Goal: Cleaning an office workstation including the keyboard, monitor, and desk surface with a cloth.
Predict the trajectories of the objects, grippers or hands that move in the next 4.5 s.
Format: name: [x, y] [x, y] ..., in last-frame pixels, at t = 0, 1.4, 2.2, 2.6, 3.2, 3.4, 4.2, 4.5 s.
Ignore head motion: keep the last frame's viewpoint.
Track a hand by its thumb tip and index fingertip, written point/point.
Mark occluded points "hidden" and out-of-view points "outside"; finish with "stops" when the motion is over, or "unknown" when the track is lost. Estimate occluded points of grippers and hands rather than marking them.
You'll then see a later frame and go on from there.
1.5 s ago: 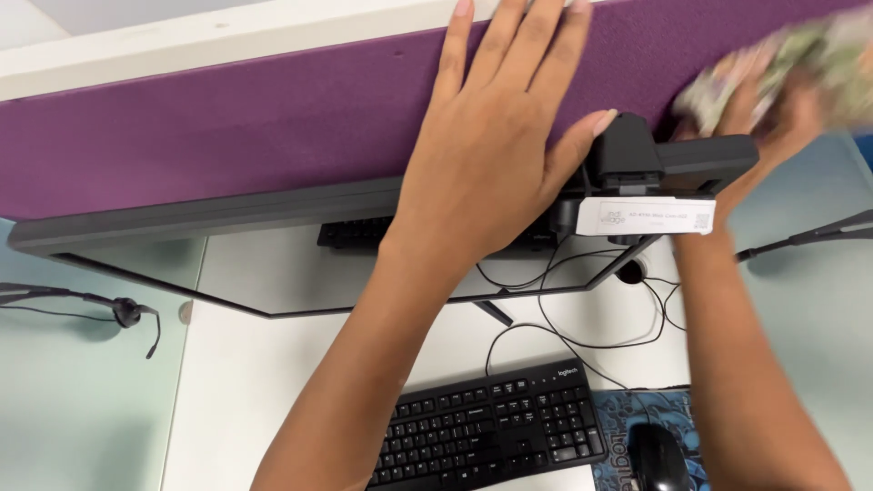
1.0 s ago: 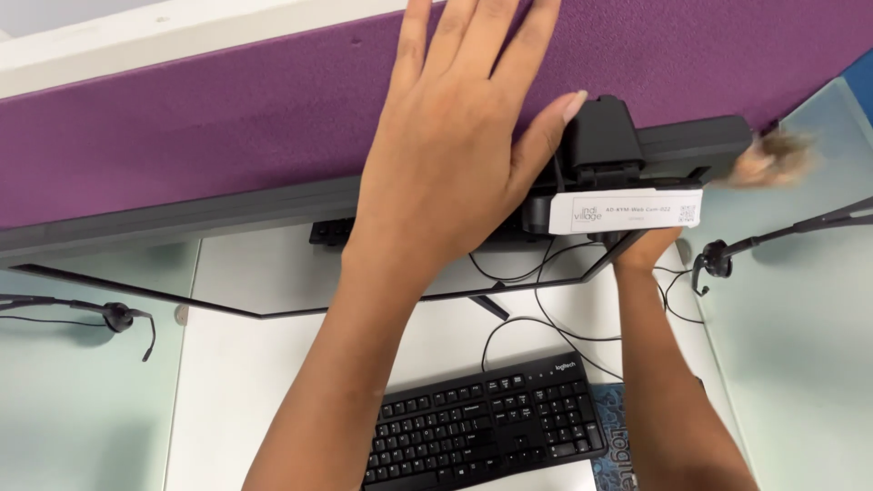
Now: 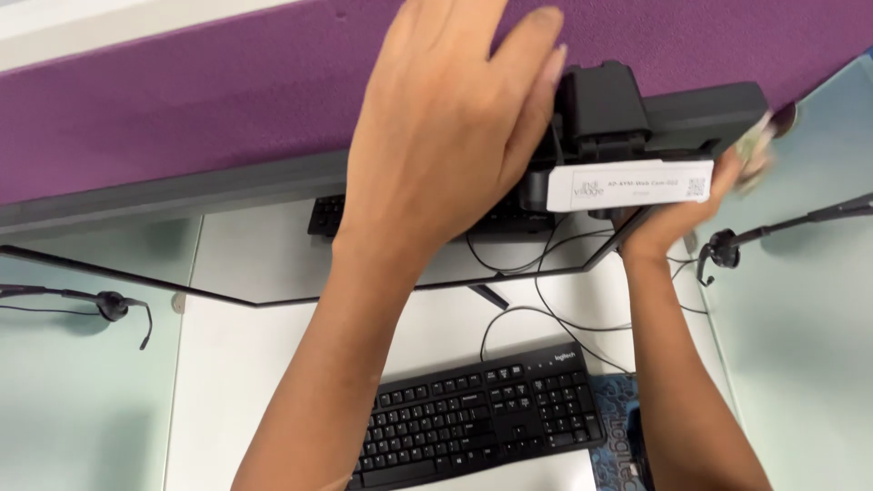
floral cleaning cloth: [753, 150] [562, 379] [444, 334] [424, 315] [371, 342] [294, 403] [313, 325] [241, 376]
black Logitech keyboard: [457, 420] [457, 420] [463, 417] [475, 420] stops
left hand: [554, 67]/[541, 16] [371, 327]/[364, 308] [346, 394]/[343, 412] [294, 372]/[285, 357] [257, 352]/[226, 327] [258, 354]/[228, 324] [191, 356]/[168, 330] [187, 355]/[162, 328]
right hand: [690, 165]/[697, 149] [550, 331]/[566, 299] [443, 318]/[471, 305] [429, 288]/[485, 269] [368, 308]/[391, 271] [303, 389]/[303, 349] [292, 271]/[336, 258] [226, 345]/[239, 303]

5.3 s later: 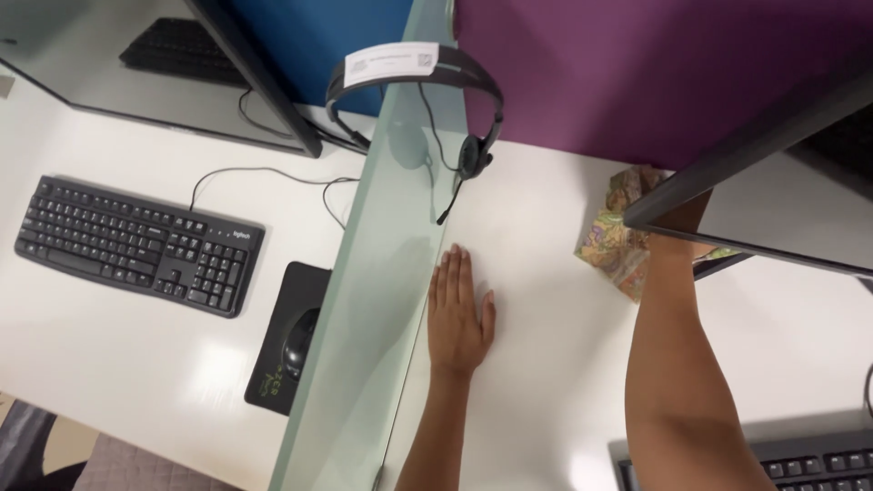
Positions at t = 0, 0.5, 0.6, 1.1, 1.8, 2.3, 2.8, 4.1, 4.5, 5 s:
floral cleaning cloth: [621, 235] [491, 232] [492, 242] [532, 365] [464, 386] [550, 393] outside [489, 363] [536, 361] [532, 353]
left hand: [487, 291]/[462, 251] [493, 295]/[462, 265] [495, 296]/[458, 261] [520, 416]/[498, 346] [445, 444]/[407, 385] [439, 461]/[410, 402] [447, 461]/[395, 404] [473, 448]/[426, 396] outside outside
right hand: [619, 186]/[657, 188] [474, 191]/[497, 153] [474, 206]/[488, 168] [519, 338]/[526, 301] [435, 352]/[431, 307] [528, 363]/[536, 313] [448, 485]/[430, 434] [463, 338]/[455, 296] [493, 366]/[482, 328] [492, 428]/[479, 395]

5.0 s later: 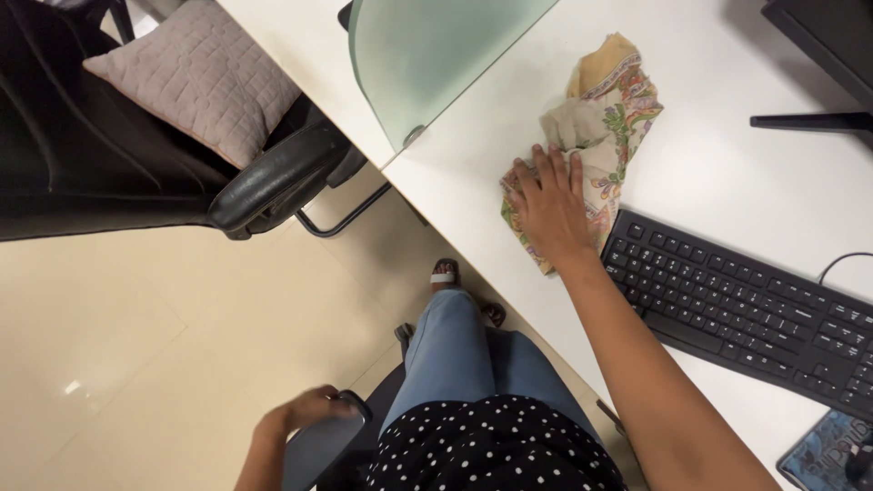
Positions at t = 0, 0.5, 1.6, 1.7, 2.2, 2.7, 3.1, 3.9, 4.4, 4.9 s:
floral cleaning cloth: [589, 147] [591, 150] [565, 141] [567, 141] [663, 134] [639, 27] [525, 134] [626, 368] [635, 397] [644, 279]
black Logitech keyboard: [750, 314] [750, 314] [750, 314] [750, 314] [750, 314] [750, 314] [750, 314] [750, 314] [799, 347] [818, 259]
black office chair: [341, 439] [376, 394] [375, 325] [375, 325] hidden hidden hidden hidden hidden hidden
left hand: [353, 410]/[336, 400] [368, 410]/[359, 393] [519, 133]/[531, 95] [518, 128]/[530, 90] [501, 108]/[509, 74] [506, 91]/[508, 56] [491, 76]/[501, 32] [631, 167]/[606, 186] [667, 169]/[677, 192] [710, 39]/[724, 50]
right hand: [513, 195]/[519, 165] [517, 201]/[520, 166] [510, 173]/[533, 130] [520, 164]/[548, 123] [613, 117]/[653, 84] [601, 14]/outside [476, 114]/[478, 79] [625, 420]/[624, 383] [588, 397]/[601, 360] [599, 231]/[615, 188]

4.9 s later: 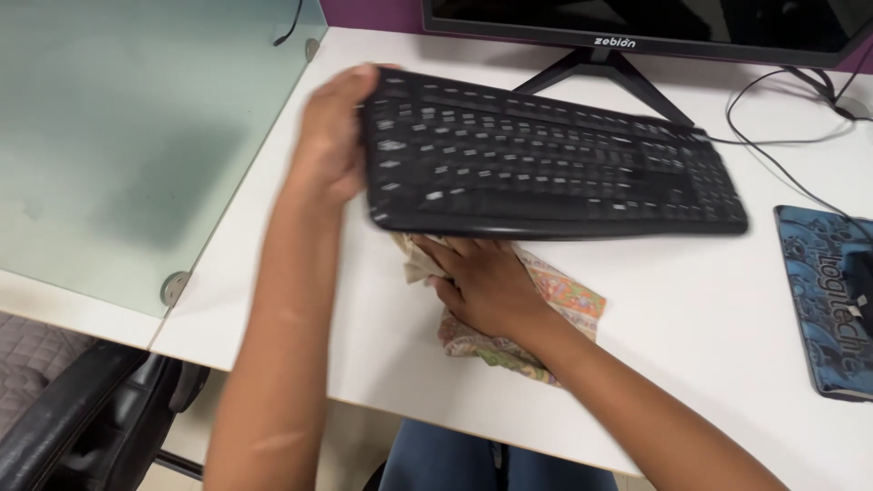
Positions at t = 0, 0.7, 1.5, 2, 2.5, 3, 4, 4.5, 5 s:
floral cleaning cloth: [511, 303] [597, 293] [601, 155] [690, 327] [595, 321] [617, 402] [412, 412] [367, 347] [726, 332]
black Logitech keyboard: [546, 161] [372, 242] [381, 189] [384, 189] [427, 218] [425, 217] [466, 172] stops
left hand: [369, 69]/[395, 74] [122, 194]/[163, 189] [147, 202]/[178, 200] [154, 187]/[190, 177] [208, 207]/[243, 197] [226, 202]/[257, 194] [259, 157]/[288, 173] [292, 211]/[287, 190] [555, 305]/[548, 254]
right hand: [437, 284]/[420, 236] [535, 257]/[537, 224] [554, 162]/[572, 103] [632, 341]/[658, 295] [527, 254]/[546, 212] [555, 411]/[565, 343] [374, 447]/[346, 370] [298, 349]/[284, 298] [665, 313]/[692, 276]

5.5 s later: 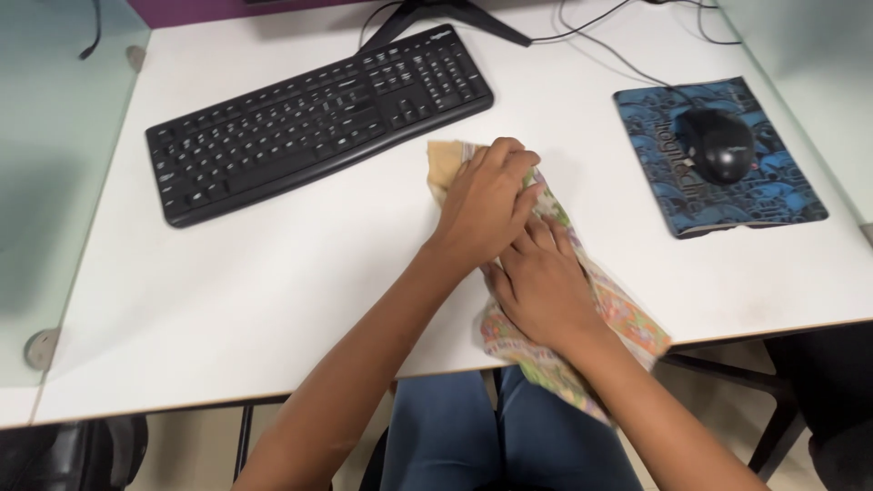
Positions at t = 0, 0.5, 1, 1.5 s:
floral cleaning cloth: [552, 273] [813, 298] [821, 300] [821, 294]
black wired mouse: [716, 145] [716, 145] [759, 158] [606, 157]
left hand: [538, 188]/[535, 162] [731, 119]/[675, 97] [832, 154]/[715, 113] [668, 164]/[606, 137]
right hand: [494, 272]/[498, 238] [785, 344]/[791, 293] [792, 338]/[798, 292] [793, 333]/[791, 288]

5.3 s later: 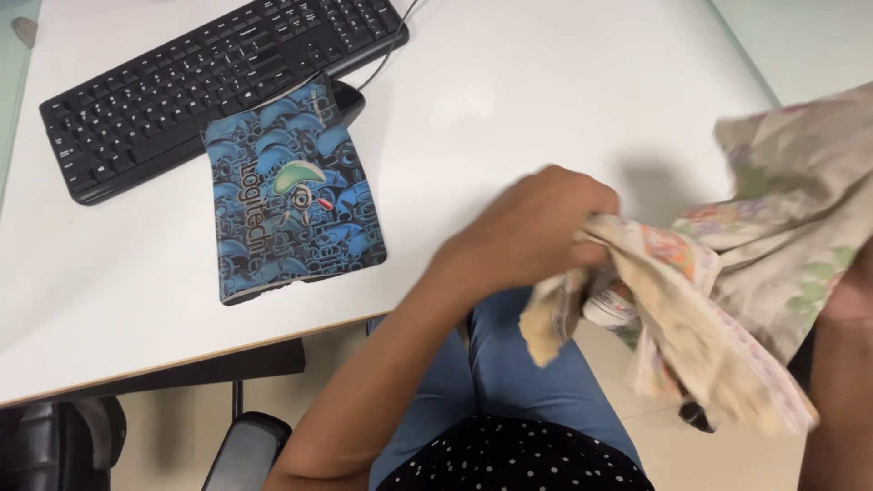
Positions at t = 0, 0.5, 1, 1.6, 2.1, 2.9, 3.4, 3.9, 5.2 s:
floral cleaning cloth: [716, 266] [565, 73] [569, 19] [611, 64] [596, 117] [594, 90] [586, 122] [572, 171] [539, 65]
left hand: [604, 259]/[600, 239] outside outside outside outside outside unknown

